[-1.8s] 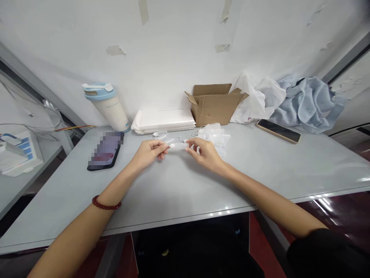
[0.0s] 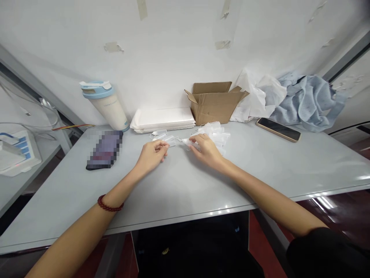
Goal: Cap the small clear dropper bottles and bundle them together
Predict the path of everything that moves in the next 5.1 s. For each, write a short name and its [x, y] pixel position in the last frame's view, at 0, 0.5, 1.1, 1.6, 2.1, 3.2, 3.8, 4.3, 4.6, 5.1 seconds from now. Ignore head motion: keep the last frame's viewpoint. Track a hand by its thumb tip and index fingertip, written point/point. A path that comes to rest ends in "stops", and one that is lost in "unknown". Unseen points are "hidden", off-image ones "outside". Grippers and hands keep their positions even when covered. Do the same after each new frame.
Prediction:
small clear dropper bottle: [191, 143] [189, 145] [187, 147] [187, 148] [187, 148] [186, 155] [185, 150] [184, 151] [185, 149] [185, 154]
left hand: [170, 147]/[169, 148] [173, 148]/[172, 147] [177, 148]/[173, 153] [177, 149]/[174, 153] [177, 149]/[174, 154] [179, 156]/[176, 160] [177, 149]/[174, 156] [177, 149]/[173, 158] [175, 147]/[174, 156] [178, 154]/[174, 161]
right hand: [190, 146]/[188, 143] [190, 141]/[188, 146] [189, 142]/[187, 151] [188, 143]/[188, 152] [188, 144]/[189, 153] [186, 151]/[183, 156] [187, 146]/[184, 151] [185, 150]/[182, 150] [186, 147]/[184, 151] [186, 151]/[182, 154]

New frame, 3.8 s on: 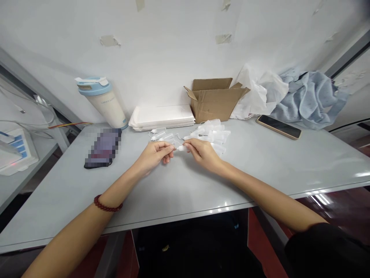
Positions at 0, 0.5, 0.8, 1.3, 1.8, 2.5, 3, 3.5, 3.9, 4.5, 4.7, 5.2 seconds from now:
small clear dropper bottle: [185, 148] [184, 148] [184, 147] [184, 152] [175, 139] [160, 129] stops
small clear dropper bottle: hidden hidden hidden hidden hidden [191, 139] [192, 137] [188, 139] [187, 140] [186, 142] [185, 143] [185, 147]
left hand: [177, 147]/[173, 154] [176, 147]/[173, 156] [175, 145]/[173, 154] [178, 152]/[174, 159] [165, 140]/[165, 144] [152, 136]/[150, 129] [167, 141]/[166, 136] [176, 148]/[175, 147] [175, 145]/[175, 147] [176, 146]/[175, 148] [176, 146]/[174, 149] [176, 149]/[175, 152]
right hand: [186, 144]/[184, 149] [184, 148]/[182, 148] [186, 145]/[184, 149] [185, 149]/[182, 152] [187, 145]/[185, 138] [188, 149]/[187, 144] [192, 139]/[187, 139] [190, 138]/[188, 136] [188, 139]/[187, 137] [187, 141]/[186, 139] [187, 144]/[185, 142] [186, 147]/[184, 145]

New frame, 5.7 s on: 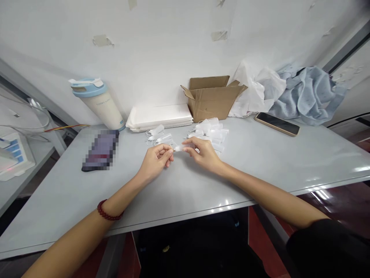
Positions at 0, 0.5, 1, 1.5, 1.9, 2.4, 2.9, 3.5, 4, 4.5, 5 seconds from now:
small clear dropper bottle: [183, 148] [183, 144] [185, 141] [175, 139] [160, 133] [159, 135] hidden hidden hidden hidden hidden
small clear dropper bottle: hidden hidden hidden hidden hidden [199, 149] [198, 149] [194, 150] [190, 154] [189, 156] [189, 158]
left hand: [175, 150]/[174, 154] [176, 148]/[174, 150] [174, 145]/[174, 147] [165, 140]/[164, 144] [152, 136]/[153, 137] [156, 140]/[157, 134] [161, 143]/[164, 139] [177, 152]/[177, 150] [178, 153]/[177, 161] [178, 153]/[178, 160] [180, 156]/[178, 164]
right hand: [184, 147]/[182, 145] [184, 145]/[182, 143] [187, 142]/[185, 140] [186, 140]/[186, 138] [192, 139]/[191, 139] [193, 145]/[197, 147] [194, 155]/[198, 152] [190, 153]/[188, 153] [186, 156]/[185, 156] [186, 159]/[184, 158] [184, 161]/[185, 162]

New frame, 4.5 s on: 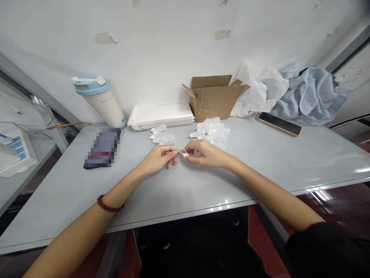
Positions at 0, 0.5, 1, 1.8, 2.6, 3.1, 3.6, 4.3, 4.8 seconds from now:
small clear dropper bottle: [191, 154] [190, 156] [189, 155] [185, 145] [184, 148] [184, 147] [184, 145] [184, 146] [163, 134]
left hand: [179, 152]/[180, 158] [181, 154]/[179, 163] [181, 152]/[177, 163] [173, 144]/[172, 148] [176, 148]/[172, 156] [176, 146]/[172, 155] [175, 145]/[173, 151] [174, 145]/[172, 151] [153, 133]/[155, 135]
right hand: [187, 157]/[185, 157] [185, 160]/[186, 161] [184, 158]/[182, 147] [184, 147]/[182, 148] [183, 150]/[183, 152] [183, 149]/[182, 150] [183, 148]/[181, 149] [182, 149]/[181, 148] [194, 139]/[191, 136]

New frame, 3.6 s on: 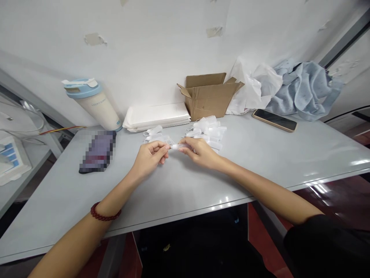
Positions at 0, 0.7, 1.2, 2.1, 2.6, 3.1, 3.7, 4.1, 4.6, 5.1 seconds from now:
small clear dropper bottle: [180, 146] [180, 146] [159, 135] hidden hidden hidden hidden hidden hidden hidden
small clear dropper bottle: hidden hidden hidden [189, 134] [183, 137] [183, 140] [184, 139] [184, 140] [182, 142] [182, 144]
left hand: [171, 146]/[169, 152] [170, 146]/[168, 151] [149, 135]/[151, 137] [167, 146]/[168, 144] [171, 143]/[175, 147] [172, 144]/[172, 149] [173, 146]/[173, 149] [174, 147]/[173, 150] [173, 149]/[172, 153] [174, 151]/[172, 156]
right hand: [179, 149]/[178, 150] [179, 149]/[178, 148] [190, 139]/[188, 136] [192, 131]/[186, 131] [188, 135]/[183, 134] [187, 138]/[182, 136] [188, 137]/[183, 136] [187, 137]/[182, 136] [185, 141]/[180, 140] [185, 144]/[179, 144]

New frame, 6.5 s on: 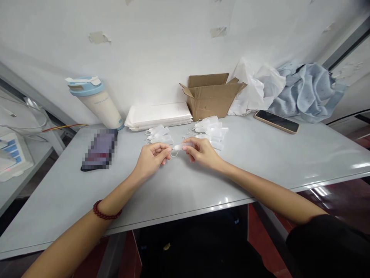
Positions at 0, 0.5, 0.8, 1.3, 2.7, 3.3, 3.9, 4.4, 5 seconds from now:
small clear dropper bottle: [183, 146] [182, 147] [181, 144] [182, 144] [163, 132] hidden hidden hidden hidden
small clear dropper bottle: hidden hidden hidden hidden [194, 136] [194, 138] [188, 147] stops
left hand: [173, 149]/[172, 153] [174, 150]/[172, 154] [171, 145]/[171, 151] [172, 146]/[170, 153] [156, 135]/[155, 132] [167, 142]/[167, 140] [171, 143]/[172, 148] [175, 147]/[176, 150] [175, 147]/[176, 151]
right hand: [183, 147]/[180, 148] [182, 148]/[180, 148] [181, 145]/[180, 146] [181, 144]/[181, 146] [195, 142]/[194, 140] [192, 141]/[189, 140] [184, 149]/[182, 148] stops

